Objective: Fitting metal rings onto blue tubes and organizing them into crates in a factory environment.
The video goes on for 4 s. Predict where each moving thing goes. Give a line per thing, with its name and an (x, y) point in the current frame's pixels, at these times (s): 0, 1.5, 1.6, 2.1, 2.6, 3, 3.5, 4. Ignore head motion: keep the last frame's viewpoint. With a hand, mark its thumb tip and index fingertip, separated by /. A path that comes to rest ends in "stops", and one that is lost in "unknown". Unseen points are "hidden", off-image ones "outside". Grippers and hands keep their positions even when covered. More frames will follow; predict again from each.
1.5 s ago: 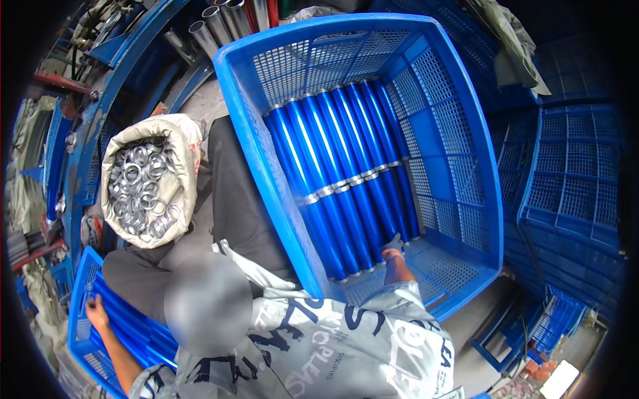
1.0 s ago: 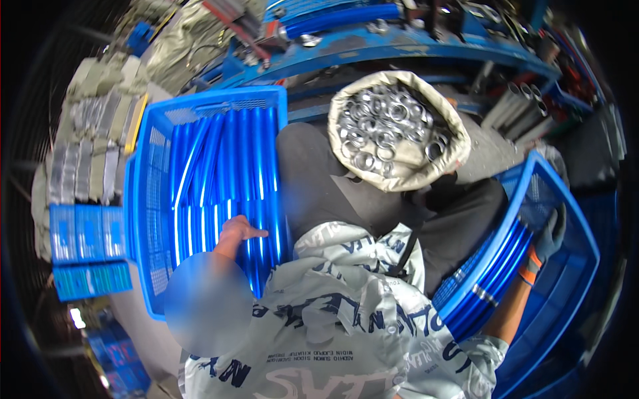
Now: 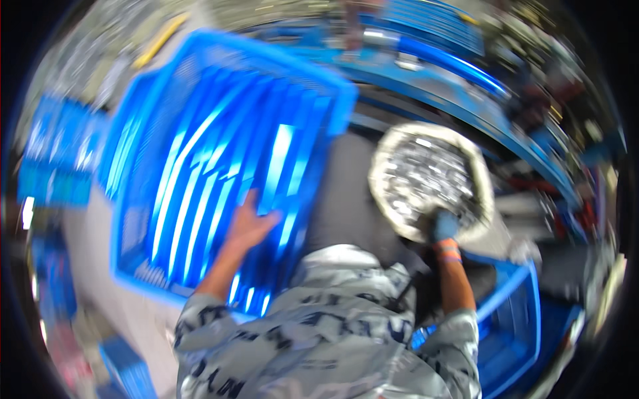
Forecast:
blue metal tube: (268, 195) (403, 187) (406, 188) (411, 194) (406, 199) (408, 195) (404, 174) (407, 180)
silver metal ring: hidden (442, 200) (441, 201) (444, 215) (439, 218) (436, 206) (256, 96) (257, 120)
silver metal ring: hidden (446, 223) (461, 220) (449, 253) (443, 253) (449, 245) (444, 216) (441, 215)
left hand: (278, 215)/(257, 193) (345, 202)/(356, 168) (347, 203)/(359, 169) (338, 197)/(366, 170) (337, 202)/(366, 175) (345, 200)/(369, 173) (330, 152)/(342, 139) (330, 161)/(342, 149)
right hand: (432, 218)/(435, 216) (456, 209)/(441, 198) (459, 208)/(443, 201) (439, 236)/(451, 195) (435, 241)/(446, 197) (444, 224)/(443, 204) (448, 230)/(440, 213) (433, 232)/(450, 199)

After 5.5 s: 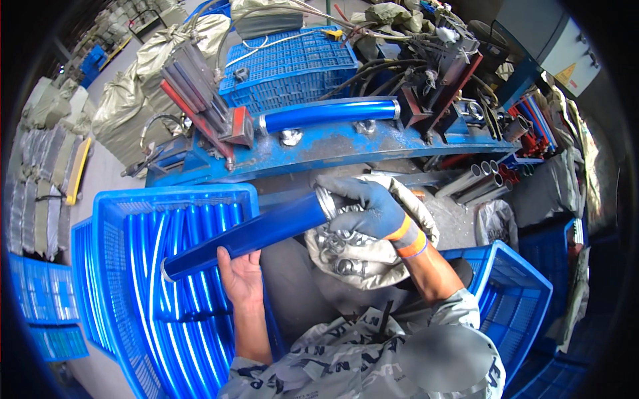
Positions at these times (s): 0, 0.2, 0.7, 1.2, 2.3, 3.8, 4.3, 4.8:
blue metal tube: (329, 111) (329, 111) (307, 91) (547, 230) (436, 363) hidden hidden hidden
blue metal tube: (250, 235) (249, 231) (271, 217) (328, 112) hidden (330, 112) stops
blue metal tube: (166, 254) (166, 254) hidden hidden hidden (161, 246) (134, 234) (320, 254)
silver metal ring: (167, 270) (174, 267) (185, 250) (249, 129) hidden (263, 127) stops
silver metal ring: (326, 202) (321, 200) (355, 193) (396, 106) hidden (396, 110) stops
silver metal ring: hidden hidden hidden hidden hidden hidden (361, 207) (405, 229)
left hand: (217, 250)/(230, 231) (216, 248)/(229, 228) (248, 227)/(254, 216) (315, 105)/(313, 114) (232, 142)/(233, 141) (158, 279)/(142, 272) (164, 264)/(139, 259) (282, 273)/(286, 245)
right hand: (331, 234)/(319, 180) (332, 213)/(323, 164) (368, 119)/(371, 88) (514, 272)/(509, 244) (418, 384)/(428, 386) (379, 234)/(385, 210) (368, 216)/(366, 204) (423, 235)/(408, 226)

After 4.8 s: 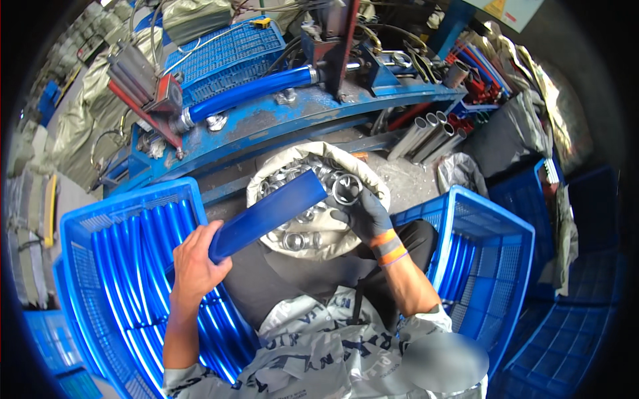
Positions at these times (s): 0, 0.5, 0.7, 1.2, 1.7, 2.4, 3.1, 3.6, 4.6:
blue metal tube: (252, 225) (249, 241) (247, 246) (248, 255) (252, 257) (256, 261) (249, 261) (209, 240) (203, 259)
silver metal ring: (345, 190) (340, 212) (342, 216) (339, 231) (329, 230) (322, 236) (313, 231) (196, 190) (122, 242)
left hand: (224, 254)/(220, 224) (217, 268)/(217, 235) (213, 271)/(215, 241) (215, 279)/(217, 246) (216, 280)/(219, 249) (255, 273)/(260, 240) (250, 274)/(255, 241) (236, 272)/(217, 241) (153, 253)/(172, 240)
right hand: (365, 191)/(349, 186) (340, 234)/(339, 189) (343, 235)/(343, 182) (338, 251)/(334, 196) (334, 246)/(324, 210) (323, 269)/(314, 215) (312, 259)/(312, 211) (328, 192)/(320, 184) (362, 208)/(307, 190)

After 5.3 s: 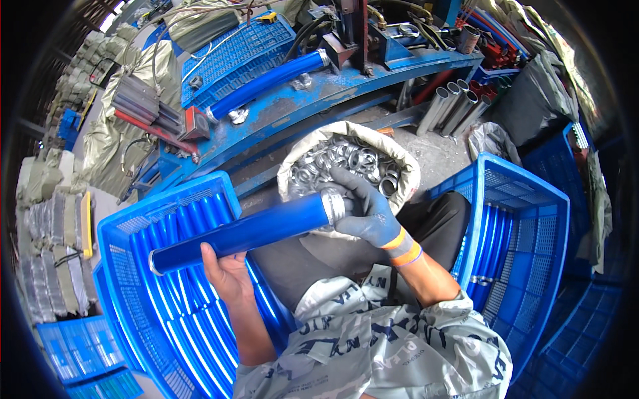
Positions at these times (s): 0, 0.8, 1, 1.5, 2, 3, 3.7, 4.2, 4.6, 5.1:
blue metal tube: (268, 82) (268, 82) (268, 82) (265, 26) (551, 152) (475, 316) (466, 306) hidden hidden hidden
blue metal tube: (246, 234) (237, 211) (228, 203) (226, 177) (265, 82) hidden hidden (265, 81) stops
blue metal tube: hidden hidden hidden hidden hidden hidden hidden (179, 260) (179, 260) (157, 242)
silver metal ring: (211, 115) (211, 115) (211, 115) outside (577, 61) (483, 285) (475, 278) hidden hidden hidden
silver metal ring: (323, 58) (323, 58) (323, 58) (410, 136) (482, 236) (464, 361) hidden hidden hidden hidden
silver metal ring: (154, 262) (176, 244) (173, 238) (162, 220) (208, 125) hidden hidden (210, 115) stops
silver metal ring: (333, 206) (292, 174) (274, 162) (281, 130) (323, 54) hidden hidden (323, 57) stops
left hand: (202, 249)/(214, 230) (207, 234)/(221, 216) (202, 233)/(217, 215) (209, 203)/(224, 189) (255, 86)/(259, 94) (179, 162)/(181, 164) (178, 177)/(176, 178) (220, 269)/(206, 270) (199, 276)/(182, 272) (185, 266)/(168, 271)
right hand: (340, 229)/(334, 173) (308, 121)/(306, 98) (279, 90)/(271, 66) (319, 71)/(320, 39) (519, 207)/(515, 177) (471, 337)/(476, 335) (454, 321)/(468, 326) (503, 189)/(509, 179) (366, 186)/(357, 158) (376, 148)/(373, 136)

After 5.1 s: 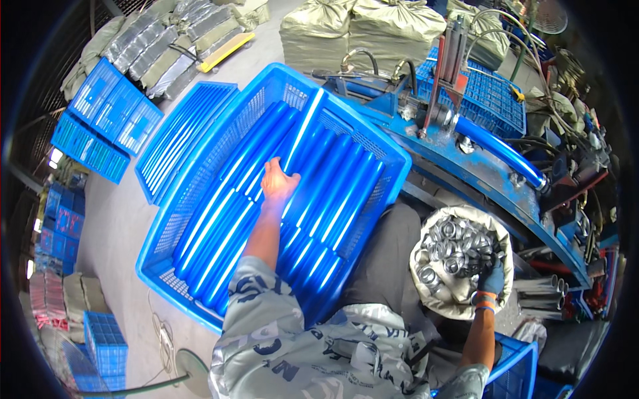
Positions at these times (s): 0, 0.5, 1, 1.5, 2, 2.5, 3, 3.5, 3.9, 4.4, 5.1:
blue metal tube: (303, 135) (432, 144) (457, 225) (458, 253) (460, 252) (456, 246) (441, 218) (460, 237) (461, 240) (460, 235) (456, 192)
silver metal ring: hidden hidden hidden (545, 301) (544, 306) (534, 289) (372, 124) (357, 174) (356, 167) (358, 167) (366, 149)
silver metal ring: hidden hidden hidden (502, 307) (501, 312) (494, 300) (489, 273) (495, 266) (493, 272) (498, 270) (481, 223)
left hand: (292, 172)/(274, 158) (397, 191)/(383, 155) (413, 244)/(419, 212) (395, 235)/(422, 214) (391, 230)/(422, 210) (398, 230)/(422, 207) (414, 209)/(417, 190) (407, 207)/(416, 195) (413, 216)/(418, 199) (415, 216)/(419, 198) (394, 178)/(413, 177)
right hand: (488, 262)/(495, 254) (476, 280)/(485, 271) (473, 285)/(470, 282) (498, 290)/(504, 261) (491, 292)/(510, 257) (489, 280)/(501, 257) (491, 277)/(484, 259) (491, 277)/(500, 249) (490, 274)/(503, 249) (474, 281)/(499, 251) (501, 172)/(512, 157)

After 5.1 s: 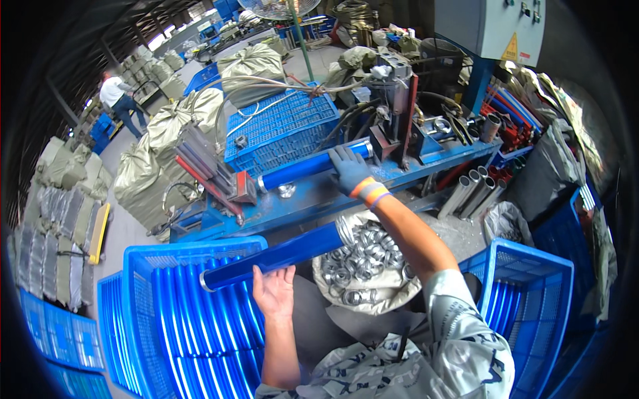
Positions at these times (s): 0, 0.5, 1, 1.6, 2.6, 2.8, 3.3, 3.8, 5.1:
blue metal tube: (315, 165) (305, 107) (539, 207) (560, 324) (478, 379) (474, 377) hidden hidden hidden
blue metal tube: (277, 257) (304, 222) (313, 165) (314, 164) hidden hidden hidden (315, 162) (315, 162)
silver metal ring: (262, 184) (227, 84) (551, 109) (595, 305) (491, 349) (488, 348) hidden hidden hidden
silver metal ring: (368, 148) (438, 224) (494, 307) (518, 342) hidden hidden hidden hidden hidden
silver metal ring: (206, 281) (231, 242) (252, 184) (254, 185) hidden hidden hidden (263, 180) (263, 180)
silver metal ring: (344, 232) (382, 209) (368, 152) (364, 147) hidden hidden hidden (368, 149) (368, 149)
left hand: (251, 271)/(265, 255) (294, 231)/(293, 222) (307, 162)/(307, 169) (307, 165)/(312, 170) outside outside outside (353, 328)/(342, 319) (312, 321)/(298, 290)
right hand: (335, 172)/(334, 152) (359, 144)/(359, 110) (513, 271)/(521, 246) (529, 339)/(543, 329) outside (458, 391)/(472, 394) (508, 296)/(511, 288) (401, 268)/(397, 243) (394, 256)/(395, 256)

